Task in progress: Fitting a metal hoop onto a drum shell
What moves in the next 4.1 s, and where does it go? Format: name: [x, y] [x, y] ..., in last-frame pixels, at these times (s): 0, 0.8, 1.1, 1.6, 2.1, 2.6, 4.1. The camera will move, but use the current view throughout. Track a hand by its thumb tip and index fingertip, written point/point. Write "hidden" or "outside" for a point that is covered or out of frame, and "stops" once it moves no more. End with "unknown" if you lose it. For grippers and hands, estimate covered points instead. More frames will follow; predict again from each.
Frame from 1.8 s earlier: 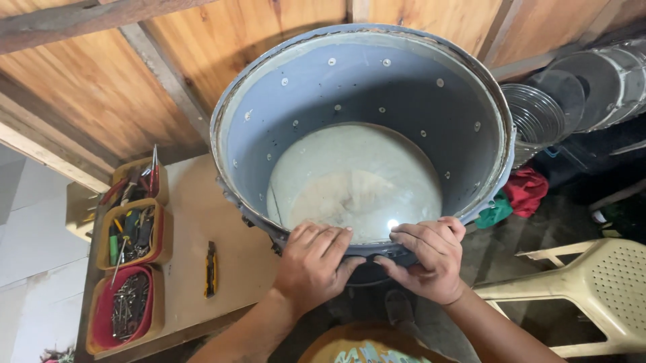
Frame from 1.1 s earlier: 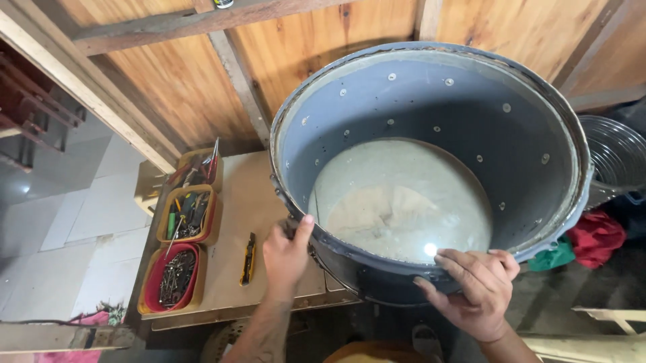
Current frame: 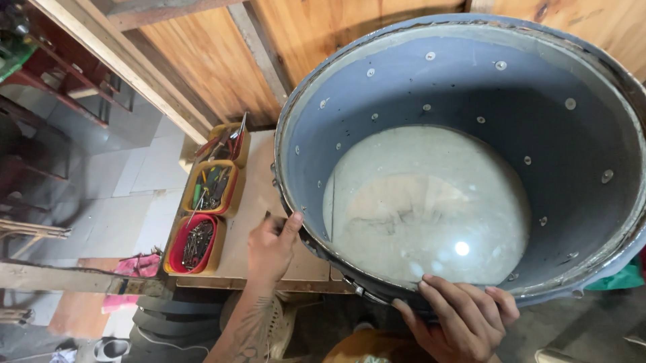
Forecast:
large metal drum hoop: [462, 161] [430, 165] [423, 170] [423, 173] [431, 175] [429, 177] [439, 179]
left hand: [299, 216]/[289, 233] [398, 303]/[401, 299] [392, 304]/[398, 300] [405, 312]/[401, 302] [410, 312]/[403, 300] [411, 309]/[405, 298] [405, 298]/[401, 290]
right hand: [399, 294]/[421, 286] [463, 327]/[463, 302] [460, 319]/[456, 299] [452, 318]/[448, 300] [451, 315]/[446, 298] [458, 315]/[461, 290] [456, 312]/[469, 295]

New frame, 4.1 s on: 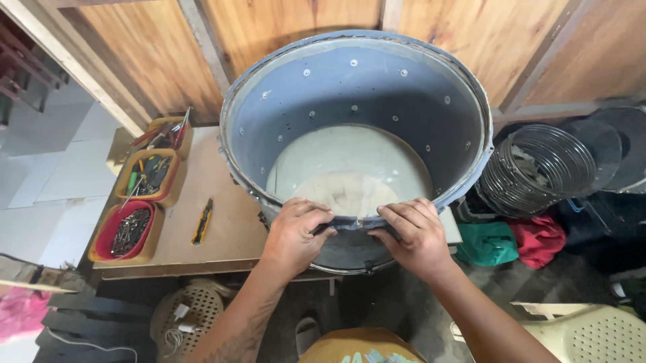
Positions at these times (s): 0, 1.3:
left hand: [334, 229]/[331, 219] [384, 223]/[356, 226]
right hand: [371, 228]/[378, 210] [376, 225]/[394, 192]

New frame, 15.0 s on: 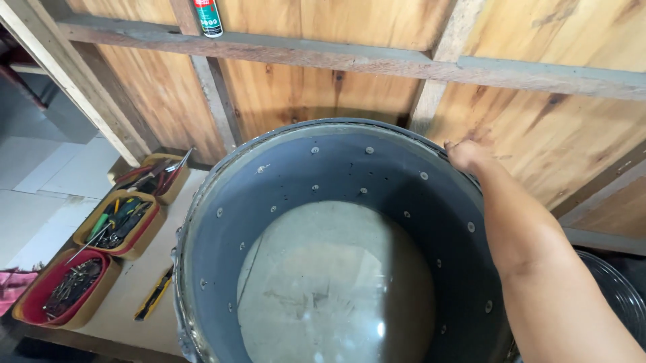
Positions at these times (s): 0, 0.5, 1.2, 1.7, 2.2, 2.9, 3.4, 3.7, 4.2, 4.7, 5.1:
large metal drum hoop: [348, 262] [337, 259] [332, 263] [333, 262] [338, 263] [325, 263] [327, 274] [328, 275] [329, 276] [330, 275] [347, 279]
right hand: [445, 133]/[467, 152] [455, 149]/[461, 165] [530, 222]/[527, 260] [526, 226]/[538, 251] [526, 224]/[521, 233] [528, 264]/[522, 293] outside outside outside outside outside

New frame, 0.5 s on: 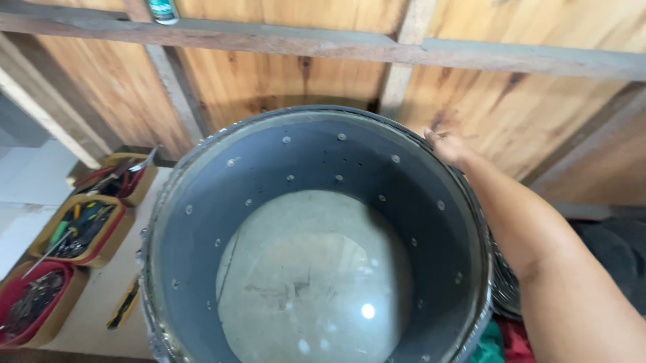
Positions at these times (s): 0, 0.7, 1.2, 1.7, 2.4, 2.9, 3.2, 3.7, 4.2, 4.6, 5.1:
large metal drum hoop: [317, 247] [310, 252] [310, 251] [315, 252] [302, 253] [302, 264] [302, 265] [303, 266] [305, 264] [322, 267] [334, 273]
right hand: [425, 130]/[432, 146] [497, 196]/[495, 233] [493, 201]/[505, 223] [494, 198]/[490, 207] [496, 236]/[492, 264] outside outside outside outside outside outside

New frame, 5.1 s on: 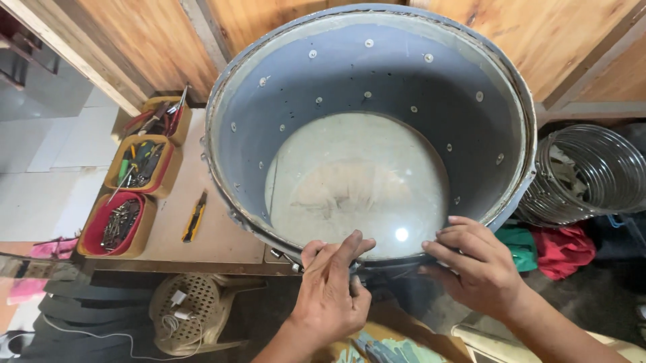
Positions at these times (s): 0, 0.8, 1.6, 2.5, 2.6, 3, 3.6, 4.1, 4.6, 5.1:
left hand: [354, 279]/[356, 233] [357, 296]/[340, 229] [316, 257]/[315, 245] [251, 226]/[244, 212] [229, 218]/[229, 245] [280, 223]/[271, 256] [283, 226]/[264, 253] [281, 228]/[258, 255] [282, 228]/[268, 258] [174, 116]/[186, 145]
right hand: [419, 269]/[425, 246] [350, 274]/[354, 234] [336, 269]/[346, 246] [337, 264]/[343, 247] [336, 265]/[342, 249] [332, 265]/[338, 250] [330, 271]/[335, 253] stops

